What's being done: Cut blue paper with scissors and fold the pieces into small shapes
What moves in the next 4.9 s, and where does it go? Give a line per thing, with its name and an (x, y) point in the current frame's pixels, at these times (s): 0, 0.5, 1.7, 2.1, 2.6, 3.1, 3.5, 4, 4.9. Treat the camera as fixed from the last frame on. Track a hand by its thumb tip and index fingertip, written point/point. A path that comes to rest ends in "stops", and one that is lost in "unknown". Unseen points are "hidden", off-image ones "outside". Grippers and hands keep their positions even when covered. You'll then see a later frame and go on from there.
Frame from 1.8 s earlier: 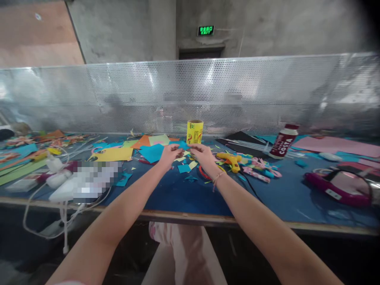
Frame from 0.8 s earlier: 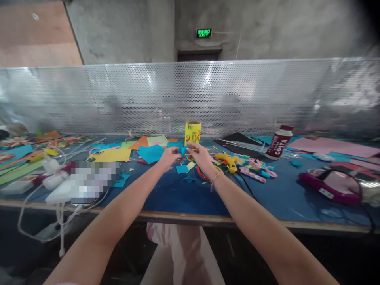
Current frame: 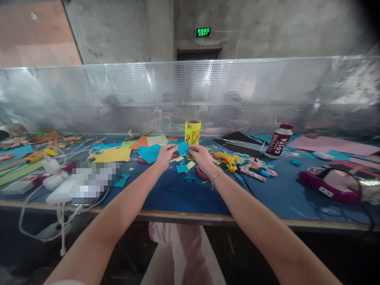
left hand: (179, 147)/(178, 147) (182, 152)/(181, 146) (181, 148)/(180, 148) (181, 147)/(180, 147) (183, 150)/(181, 145) (182, 149)/(178, 146) (182, 150)/(176, 146) (183, 152)/(180, 148) (183, 154)/(181, 150)

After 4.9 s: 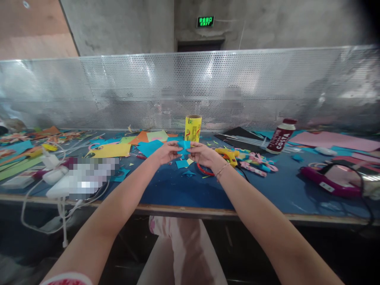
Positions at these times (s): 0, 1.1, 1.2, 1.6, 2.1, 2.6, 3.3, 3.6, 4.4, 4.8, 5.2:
left hand: (183, 149)/(181, 145) (185, 150)/(186, 147) (185, 150)/(186, 147) (184, 149)/(184, 147) (183, 149)/(182, 146) (183, 146)/(179, 137) (182, 144)/(182, 138) (182, 145)/(182, 138) (183, 146)/(181, 140) stops

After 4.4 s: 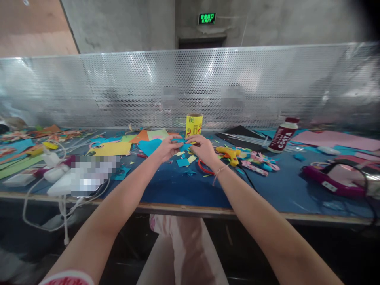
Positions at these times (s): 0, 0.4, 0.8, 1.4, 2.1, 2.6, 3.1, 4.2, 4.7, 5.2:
right hand: (190, 146)/(186, 145) (190, 143)/(190, 141) (189, 144)/(188, 142) (187, 144)/(188, 141) (189, 142)/(189, 140) stops

